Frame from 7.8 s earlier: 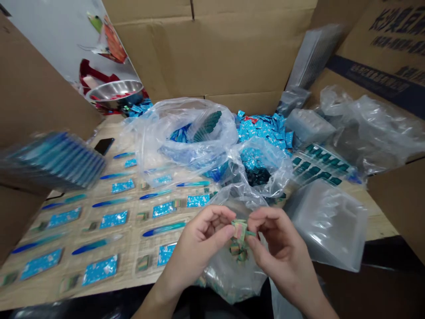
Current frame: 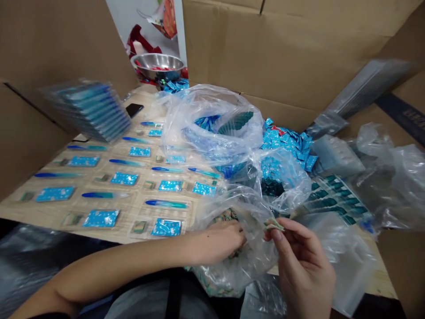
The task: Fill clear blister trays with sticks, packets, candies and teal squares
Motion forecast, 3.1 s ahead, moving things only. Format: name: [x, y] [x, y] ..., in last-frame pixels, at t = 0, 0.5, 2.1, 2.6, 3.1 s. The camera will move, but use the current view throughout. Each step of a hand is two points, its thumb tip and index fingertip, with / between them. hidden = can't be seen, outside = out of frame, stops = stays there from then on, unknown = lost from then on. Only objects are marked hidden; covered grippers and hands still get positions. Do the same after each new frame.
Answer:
bunch of small green-and-tan packets: [274, 225] [253, 236] [256, 241] [276, 241] [275, 241]
left hand: [238, 244]/[241, 250] [241, 227]/[244, 234] [250, 246]/[254, 240] unknown
right hand: [273, 234]/[280, 222] [259, 242]/[261, 237] [258, 252]/[259, 239] [273, 246]/[280, 240] [272, 245]/[276, 232]

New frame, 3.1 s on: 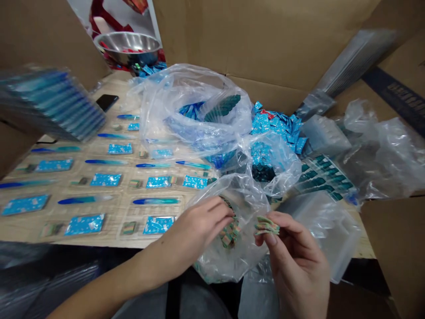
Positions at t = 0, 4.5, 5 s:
left hand: [230, 218]/[235, 224] [91, 140]/[94, 140] [17, 175]/[33, 173]

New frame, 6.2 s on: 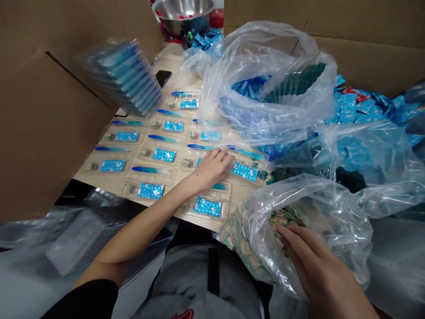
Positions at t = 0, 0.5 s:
right hand: [296, 254]/[273, 225] [296, 244]/[276, 222]

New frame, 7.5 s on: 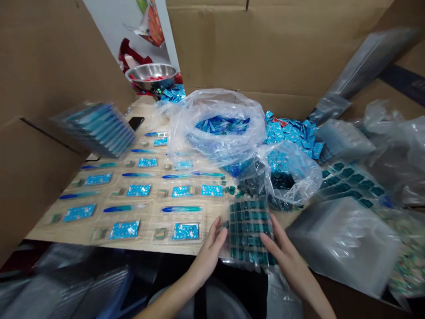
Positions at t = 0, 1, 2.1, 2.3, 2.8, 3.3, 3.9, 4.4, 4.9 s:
single clear tray with a row of teal squares: hidden hidden hidden hidden [227, 129] [193, 140] [196, 238] [198, 242] [177, 226]
teal square piece: hidden hidden [277, 208] [288, 218] hidden hidden [201, 240] [196, 242] [177, 225]
left hand: [225, 226]/[219, 217] [223, 230]/[226, 221] [237, 133]/[243, 137] [233, 120]/[232, 123] [233, 121]/[232, 124] [189, 135]/[193, 134] [182, 234]/[200, 224] [183, 249]/[201, 230] [161, 222]/[180, 213]
right hand: [261, 229]/[265, 211] [272, 236]/[273, 220] [273, 214]/[269, 200] [284, 224]/[276, 210] unknown

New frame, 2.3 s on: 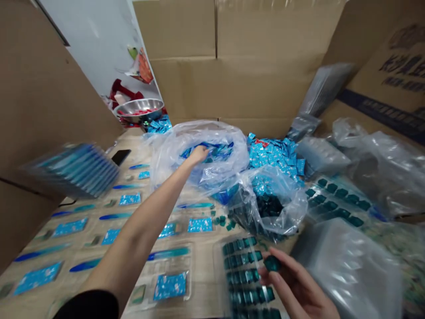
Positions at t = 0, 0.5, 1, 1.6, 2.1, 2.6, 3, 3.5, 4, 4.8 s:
single clear tray with a row of teal squares: hidden [210, 156] [169, 179] [167, 312] outside [139, 303] [140, 312] outside [149, 264] [157, 267]
teal square piece: [272, 263] hidden hidden [169, 318] outside [140, 301] [140, 311] [138, 318] [150, 262] [158, 264]
left hand: [213, 149]/[214, 151] [214, 148]/[215, 151] [163, 176]/[169, 173] [151, 306]/[176, 283] outside/[177, 293] [122, 297]/[148, 276] [99, 288]/[128, 252] outside [124, 282]/[130, 262] [196, 291]/[213, 271]

